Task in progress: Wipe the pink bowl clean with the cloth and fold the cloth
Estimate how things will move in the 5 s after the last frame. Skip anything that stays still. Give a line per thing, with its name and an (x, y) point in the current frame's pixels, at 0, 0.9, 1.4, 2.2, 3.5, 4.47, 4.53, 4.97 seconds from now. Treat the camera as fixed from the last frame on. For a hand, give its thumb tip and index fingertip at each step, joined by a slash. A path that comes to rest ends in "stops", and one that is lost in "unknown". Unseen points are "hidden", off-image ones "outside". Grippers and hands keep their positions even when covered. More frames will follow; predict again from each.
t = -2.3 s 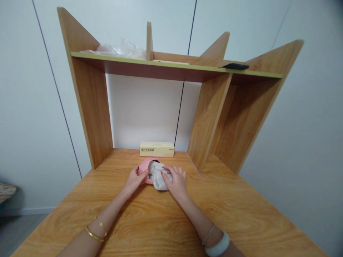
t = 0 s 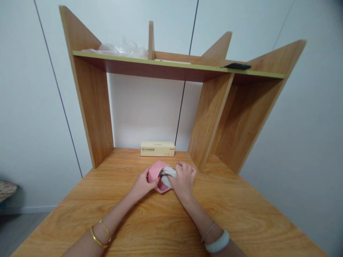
pink bowl: (160, 176) (155, 174) (152, 170) (153, 165) (186, 167) stops
light grey cloth: (168, 176) (171, 170) (168, 189) (167, 195) (167, 190) (156, 187) (153, 185) (150, 184)
left hand: (160, 180)/(157, 167) (151, 170)/(151, 173) (143, 166)/(148, 170) (146, 164)/(148, 163) (152, 177)/(153, 172) (149, 174)/(146, 173) stops
right hand: (170, 172)/(173, 170) (175, 167)/(176, 171) (167, 182)/(172, 184) (163, 163)/(160, 157) (169, 172)/(170, 178) (165, 177)/(164, 172) (164, 178)/(163, 173) (152, 181)/(155, 183)

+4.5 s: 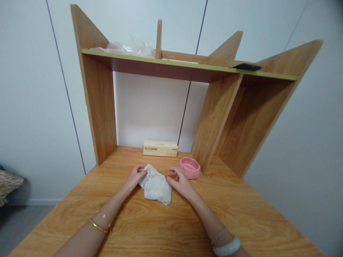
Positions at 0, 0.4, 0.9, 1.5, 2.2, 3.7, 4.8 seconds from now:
light grey cloth: (155, 185) (153, 184) (171, 190) (172, 192) (171, 193) (163, 188) (199, 188)
left hand: (149, 172)/(147, 171) (150, 173)/(148, 170) (145, 172)/(143, 167) (147, 178)/(151, 176) (146, 176)/(147, 182) (143, 176)/(147, 177) (146, 182)/(154, 175)
right hand: (167, 178)/(166, 173) (155, 181)/(157, 182) (204, 188)/(205, 192) (194, 187)/(191, 189) (191, 198)/(195, 206) (150, 173)/(153, 169) (202, 177)/(205, 179)

